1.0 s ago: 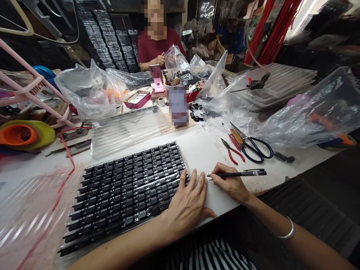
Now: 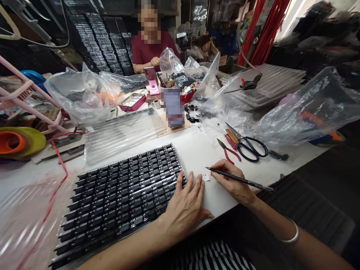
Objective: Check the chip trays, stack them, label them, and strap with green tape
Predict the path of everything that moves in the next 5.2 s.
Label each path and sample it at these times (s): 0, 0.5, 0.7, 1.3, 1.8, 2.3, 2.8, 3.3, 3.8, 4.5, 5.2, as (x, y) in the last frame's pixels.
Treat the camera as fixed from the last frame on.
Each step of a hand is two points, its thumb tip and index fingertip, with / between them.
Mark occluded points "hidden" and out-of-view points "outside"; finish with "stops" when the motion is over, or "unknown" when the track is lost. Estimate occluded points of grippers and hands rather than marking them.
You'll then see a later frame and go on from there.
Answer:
black pen: (240, 179) (234, 178) (233, 178) (231, 182) (234, 181) (233, 184) (233, 183) (232, 183) (234, 172) (234, 180) (234, 181)
right hand: (213, 172)/(212, 170) (209, 177)/(212, 182) (208, 177)/(212, 183) (208, 178)/(213, 185) (209, 178)/(214, 185) (209, 179)/(214, 186) (209, 178)/(214, 186) (209, 177)/(213, 185) (209, 176)/(213, 181) (209, 176)/(213, 182) (210, 178)/(214, 184)

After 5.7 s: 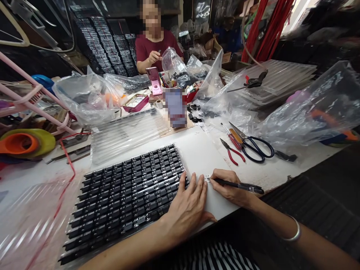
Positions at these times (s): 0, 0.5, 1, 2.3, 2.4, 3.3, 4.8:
black pen: (236, 184) (236, 184) (236, 184) (238, 183) (241, 177) stops

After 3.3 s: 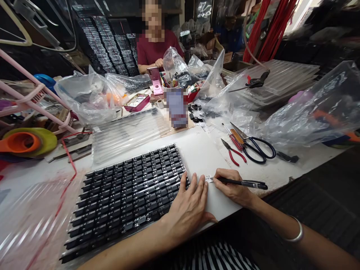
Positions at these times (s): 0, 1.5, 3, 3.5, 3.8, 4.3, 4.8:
right hand: (215, 178)/(219, 185) (216, 177)/(221, 185) (216, 177)/(216, 177) (214, 180)/(215, 182) (214, 181)/(217, 187) stops

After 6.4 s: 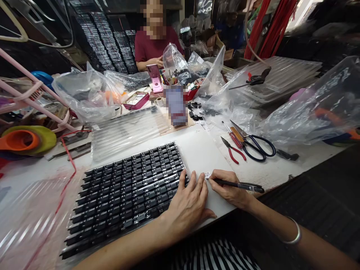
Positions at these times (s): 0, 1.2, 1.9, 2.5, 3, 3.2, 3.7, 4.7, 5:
black pen: (236, 184) (237, 183) (239, 180) (237, 181) (237, 180) (237, 180) (237, 180) (241, 176) (239, 177)

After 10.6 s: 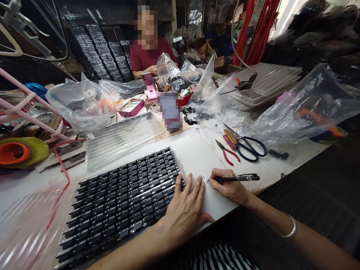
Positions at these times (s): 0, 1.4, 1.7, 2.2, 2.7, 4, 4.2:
black pen: (233, 178) (232, 180) (233, 180) (234, 177) (232, 175) (235, 167) (222, 143)
right hand: (211, 179)/(215, 185) (209, 181)/(214, 187) (211, 179)/(214, 186) (211, 179)/(214, 185) (209, 178)/(212, 183) (212, 168)/(217, 175) (215, 152)/(221, 155)

